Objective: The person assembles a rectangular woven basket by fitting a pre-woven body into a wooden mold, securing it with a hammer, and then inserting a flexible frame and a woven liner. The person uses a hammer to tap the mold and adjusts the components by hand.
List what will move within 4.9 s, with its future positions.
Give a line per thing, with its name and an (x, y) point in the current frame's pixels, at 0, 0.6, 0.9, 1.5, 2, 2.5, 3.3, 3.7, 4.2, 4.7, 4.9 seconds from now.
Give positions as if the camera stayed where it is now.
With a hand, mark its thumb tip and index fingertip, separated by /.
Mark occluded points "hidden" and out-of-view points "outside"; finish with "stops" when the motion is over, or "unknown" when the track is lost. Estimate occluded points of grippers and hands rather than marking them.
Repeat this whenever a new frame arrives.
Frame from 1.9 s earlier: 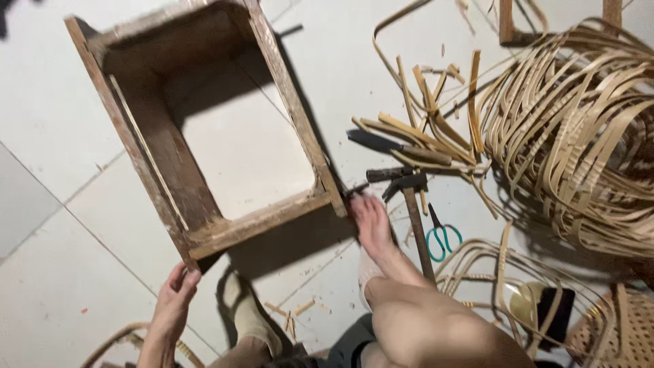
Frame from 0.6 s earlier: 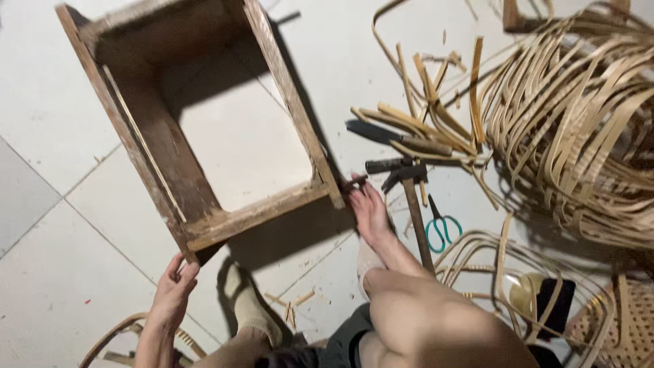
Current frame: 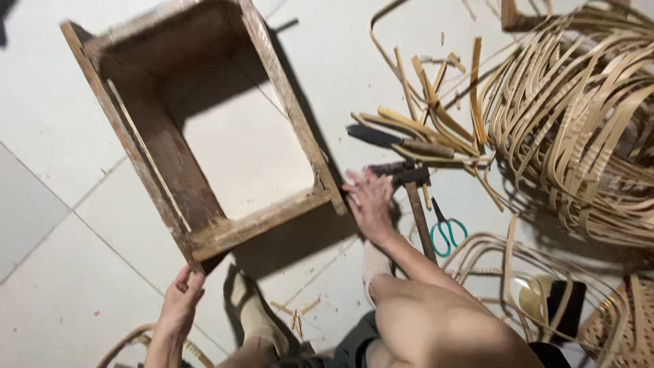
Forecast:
dark metal socket wrench: (392, 168) (392, 168) (392, 168) (388, 168) (384, 163) (358, 190) hidden hidden hidden hidden hidden
left hand: (202, 274)/(202, 261) (208, 275)/(201, 257) (209, 273)/(202, 253) outside/(395, 306) (218, 277)/(173, 214) (219, 265)/(221, 261) (230, 266)/(234, 257) (238, 260)/(244, 252) (250, 252)/(256, 243) (258, 244)/(262, 233) (272, 256)/(270, 243)
right hand: (354, 198)/(351, 189) (351, 185)/(346, 176) (353, 185)/(349, 178) (392, 175)/(389, 155) (387, 172)/(379, 160) (358, 193)/(348, 182) (362, 207)/(357, 203) (363, 204)/(357, 204) (372, 187)/(371, 184) (378, 182)/(356, 179) (383, 192)/(369, 185)

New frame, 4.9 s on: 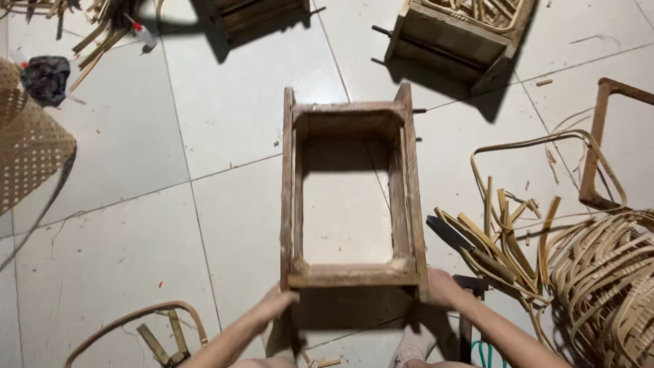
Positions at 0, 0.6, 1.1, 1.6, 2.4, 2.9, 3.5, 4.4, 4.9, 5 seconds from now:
dark metal socket wrench: hidden hidden hidden hidden (454, 257) (418, 127) (430, 133) (449, 133) stops
left hand: (296, 298)/(297, 285) (304, 304)/(300, 296) (285, 315)/(285, 303) (273, 319)/(273, 305) (248, 247)/(241, 226) (275, 122)/(275, 130) (284, 127)/(283, 130) (306, 124)/(289, 115) stops
right hand: (419, 289)/(407, 277) (414, 285)/(415, 274) (418, 287)/(413, 278) (410, 285)/(410, 282) (447, 278)/(446, 276) (405, 126)/(396, 112) (392, 137)/(399, 139) (413, 136)/(419, 136) (413, 125)/(420, 132) (413, 127)/(422, 140)

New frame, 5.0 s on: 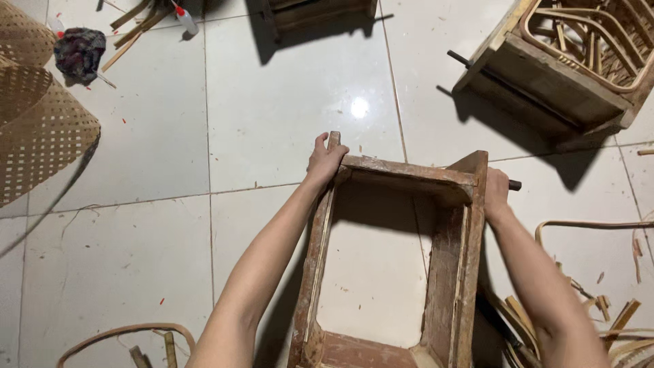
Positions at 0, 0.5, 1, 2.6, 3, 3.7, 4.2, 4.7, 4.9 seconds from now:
rectangular wooden mold: (390, 271) (386, 274) (345, 237) (327, 279) stops
dark metal socket wrench: (507, 185) (518, 185) (547, 327) hidden hidden hidden hidden hidden hidden
rattan hoop with yellow bindings: hidden hidden hidden outside outside (132, 249) (142, 264) (73, 293) (148, 231)
rattan hoop with yellow bindings: hidden hidden hidden outside outside (117, 264) (172, 260) (182, 274) outside
left hand: (346, 147)/(323, 130) (374, 168)/(348, 159) (284, 146)/(260, 153) outside outside (235, 345)/(233, 330) (224, 362)/(230, 344) outside/(197, 354) (213, 361)/(219, 346)
right hand: (464, 168)/(471, 184) (472, 180)/(483, 170) (529, 319)/(545, 309) (396, 223)/(376, 208) (341, 230)/(308, 227) (257, 254)/(256, 252) (285, 253)/(283, 252) (284, 267)/(280, 255) (277, 255)/(259, 229)

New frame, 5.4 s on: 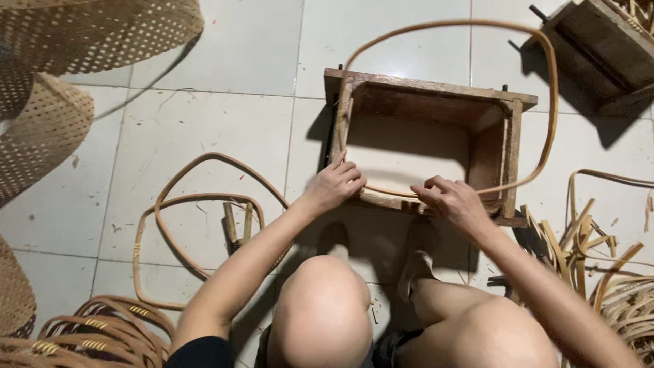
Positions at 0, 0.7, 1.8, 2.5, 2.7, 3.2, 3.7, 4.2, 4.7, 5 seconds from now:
rattan hoop with yellow bindings: (448, 109) (425, 136) (410, 138) (411, 141) (412, 139) (402, 157) (401, 171) (407, 178) (408, 178) (400, 177)
left hand: (352, 185)/(359, 180) (357, 214)/(346, 190) (349, 211)/(336, 191) (348, 213)/(334, 193) (348, 212)/(335, 192) (340, 230)/(327, 209) (342, 241)/(329, 219) (331, 126)/(320, 121) (369, 117)/(377, 112) (400, 125)/(395, 123)
right hand: (424, 200)/(412, 189) (397, 208)/(394, 199) (478, 203)/(490, 181) (422, 210)/(417, 205) (432, 220)/(430, 199) (459, 245)/(459, 223) (407, 99)/(398, 93) (411, 121)/(405, 117) (411, 125)/(409, 115) (421, 142)/(426, 114)

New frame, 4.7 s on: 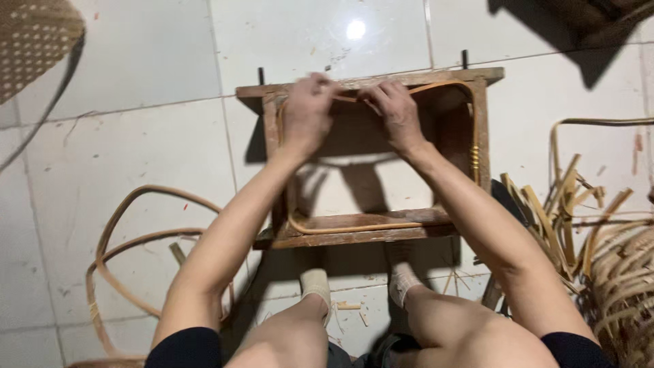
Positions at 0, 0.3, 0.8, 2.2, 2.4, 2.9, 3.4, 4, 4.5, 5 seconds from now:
rectangular wooden mold: (375, 162) (375, 162) (375, 162) (371, 156) (375, 162) (379, 130) (362, 156) stops
rattan hoop with yellow bindings: (378, 158) (370, 158) (364, 157) (365, 160) (367, 178) (361, 171) (355, 164) stops
rattan hoop with yellow bindings: (176, 256) (176, 256) (176, 256) (176, 256) (176, 256) (176, 256) (176, 256) (184, 244) (254, 134) (380, 100)
left hand: (320, 102)/(327, 95) (358, 103)/(353, 101) (361, 115)/(348, 109) (263, 179)/(262, 165) (242, 177)/(243, 172) (254, 153)/(251, 143) (223, 181)/(217, 168) (254, 274)/(254, 268) (328, 232)/(326, 212) (346, 200)/(353, 191)
right hand: (370, 102)/(365, 91) (384, 120)/(382, 89) (464, 110)/(470, 69) (467, 153)/(466, 137) (482, 167)/(482, 150) (484, 146)/(488, 138) (497, 147)/(506, 138) (518, 134)/(513, 126) (401, 101)/(385, 84) (407, 185)/(395, 154)

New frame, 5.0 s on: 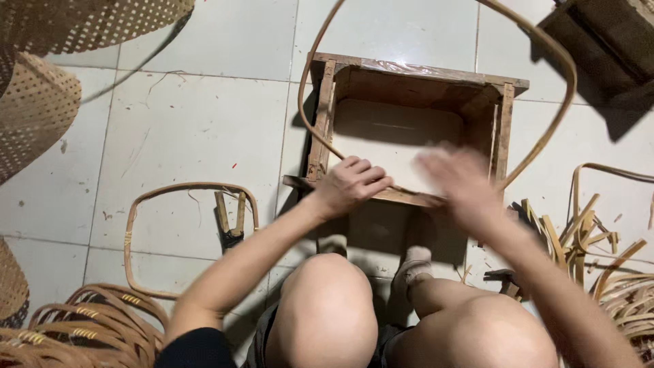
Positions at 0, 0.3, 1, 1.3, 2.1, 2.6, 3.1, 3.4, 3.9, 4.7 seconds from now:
rattan hoop with yellow bindings: (437, 87) (439, 129) (417, 118) (419, 121) (407, 126) (408, 129) (399, 143) (404, 142) (403, 153) (397, 149)
left hand: (376, 188)/(384, 182) (358, 181)/(355, 171) (335, 204)/(329, 176) (333, 205)/(326, 179) (330, 204)/(318, 179) (325, 204)/(314, 178) (323, 229)/(315, 202) (325, 234)/(317, 207) (314, 119)/(302, 118) (396, 125)/(388, 109)
right hand: (435, 184)/(430, 154) (430, 211)/(419, 199) (425, 197)/(412, 184) (457, 172)/(482, 148) (467, 194)/(487, 165) (462, 213)/(460, 197) (440, 188)/(438, 160) (413, 88)/(401, 80) (408, 117)/(398, 110) (470, 137)/(494, 103)

